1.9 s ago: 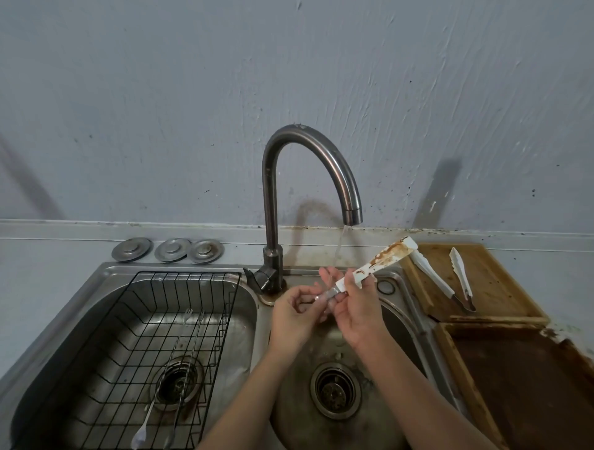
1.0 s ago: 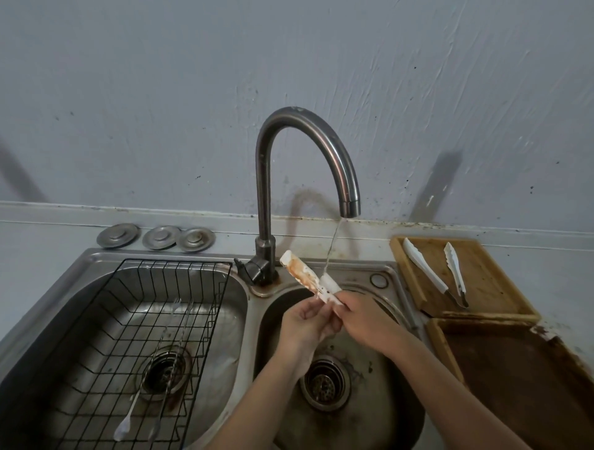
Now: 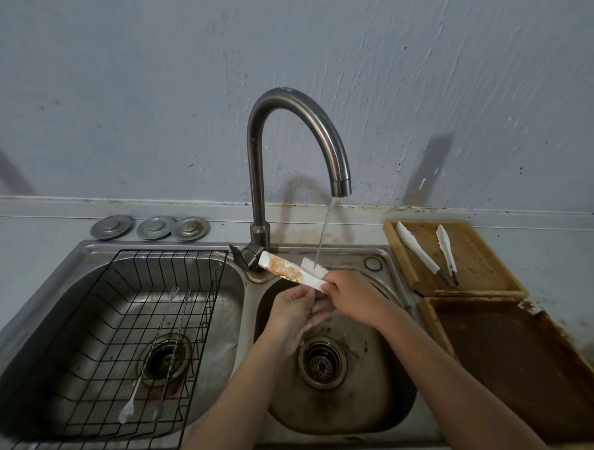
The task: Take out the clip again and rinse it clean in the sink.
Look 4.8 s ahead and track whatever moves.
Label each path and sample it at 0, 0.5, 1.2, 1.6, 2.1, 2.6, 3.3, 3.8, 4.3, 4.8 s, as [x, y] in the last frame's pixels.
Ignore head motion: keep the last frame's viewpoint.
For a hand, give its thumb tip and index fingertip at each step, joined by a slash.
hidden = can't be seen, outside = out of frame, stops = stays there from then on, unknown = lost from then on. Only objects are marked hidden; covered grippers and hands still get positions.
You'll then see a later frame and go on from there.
white plastic tongs: [311, 279] [321, 285] [342, 299] [348, 296] [353, 293] [345, 290] [354, 300] [347, 290] [341, 288] [341, 301]
left hand: [315, 289]/[331, 290] [310, 275]/[326, 285] [297, 282]/[320, 308] [296, 279]/[314, 304] [310, 279]/[319, 294] [306, 275]/[315, 282] [306, 283]/[312, 285] [304, 282]/[313, 266] [295, 267]/[308, 253] [291, 278]/[300, 278]
right hand: [322, 285]/[325, 298] [329, 278]/[342, 304] [353, 294]/[366, 315] [361, 293]/[373, 314] [357, 296]/[362, 302] [346, 293]/[354, 294] [386, 287]/[389, 302] [378, 293]/[375, 296] [361, 296]/[361, 308] [357, 310]/[362, 315]

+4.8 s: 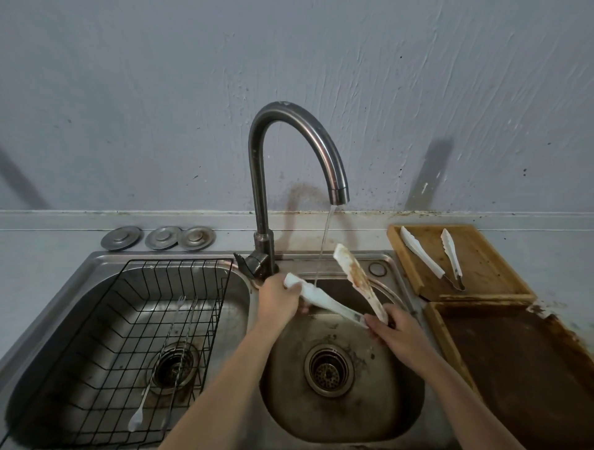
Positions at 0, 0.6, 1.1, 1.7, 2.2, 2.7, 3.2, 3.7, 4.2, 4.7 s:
white plastic tongs: [345, 306] [355, 307] [342, 312] [338, 280] [312, 265] [315, 269] [318, 284] [339, 310] [347, 310] [353, 314]
left hand: [295, 284]/[304, 284] [318, 285]/[316, 273] [303, 276]/[300, 268] [304, 282]/[312, 274] [314, 273]/[317, 266] [314, 273]/[319, 275] [331, 287]/[331, 295] [309, 289]/[324, 301] [326, 294]/[328, 307] [330, 302]/[330, 308]
right hand: [361, 316]/[367, 320] [367, 318]/[386, 324] [353, 323]/[370, 332] [334, 304]/[328, 301] [311, 277]/[305, 292] [308, 286]/[301, 293] [334, 287]/[335, 312] [350, 301]/[360, 329] [356, 302]/[367, 329] [369, 308]/[379, 335]

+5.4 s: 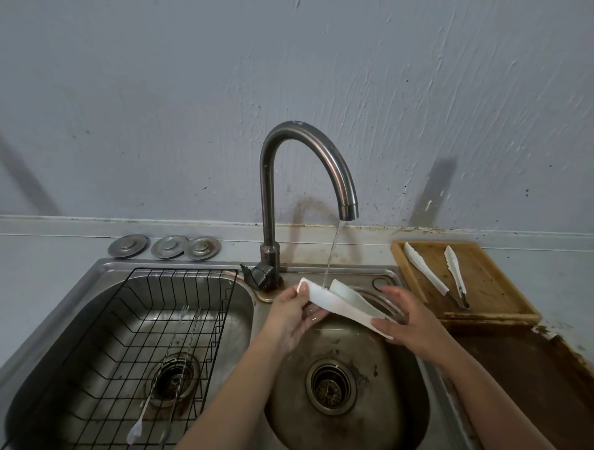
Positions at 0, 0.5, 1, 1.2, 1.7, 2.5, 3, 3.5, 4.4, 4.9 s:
white plastic tongs: [351, 308] [357, 316] [358, 314] [352, 308] [350, 304] [343, 329] [333, 322] [318, 301] [328, 314] [341, 294]
metal faucet lever: [253, 276] [253, 276] [253, 276] [253, 276] [253, 276] [253, 276] [253, 276] [253, 276] [253, 276] [257, 260]
left hand: [307, 285]/[317, 288] [310, 295]/[323, 292] [314, 291]/[330, 286] [308, 281]/[323, 274] [328, 278]/[345, 276] [337, 298]/[338, 306] [311, 285]/[312, 286] [303, 314]/[317, 322] [270, 282]/[236, 282] [260, 276]/[252, 262]
right hand: [368, 322]/[374, 288] [365, 333]/[385, 299] [356, 331]/[376, 302] [356, 319]/[370, 298] [328, 333]/[345, 322] [325, 354]/[330, 356] [315, 336]/[324, 326] [315, 273]/[319, 256] [328, 293]/[317, 328] [344, 274]/[331, 304]

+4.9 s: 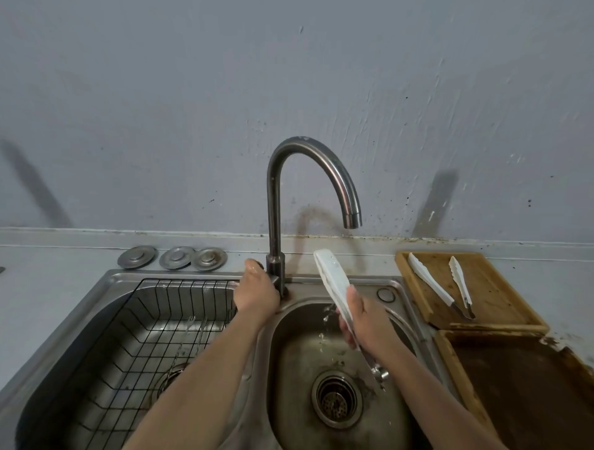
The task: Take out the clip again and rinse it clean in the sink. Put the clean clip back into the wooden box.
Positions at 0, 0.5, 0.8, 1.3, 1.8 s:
white plastic tongs: [345, 304] [334, 362] [332, 373] [335, 391] [449, 289]
metal faucet lever: [263, 271] [261, 272] [263, 271] [262, 273] [259, 282]
left hand: [266, 287]/[258, 273] [266, 292]/[256, 275] [267, 292]/[257, 275] [273, 298]/[259, 275] [385, 311]/[395, 307]
right hand: [348, 285]/[335, 314] [343, 358]/[345, 354] [336, 355]/[347, 362] [338, 388]/[356, 375] [440, 303]/[466, 283]

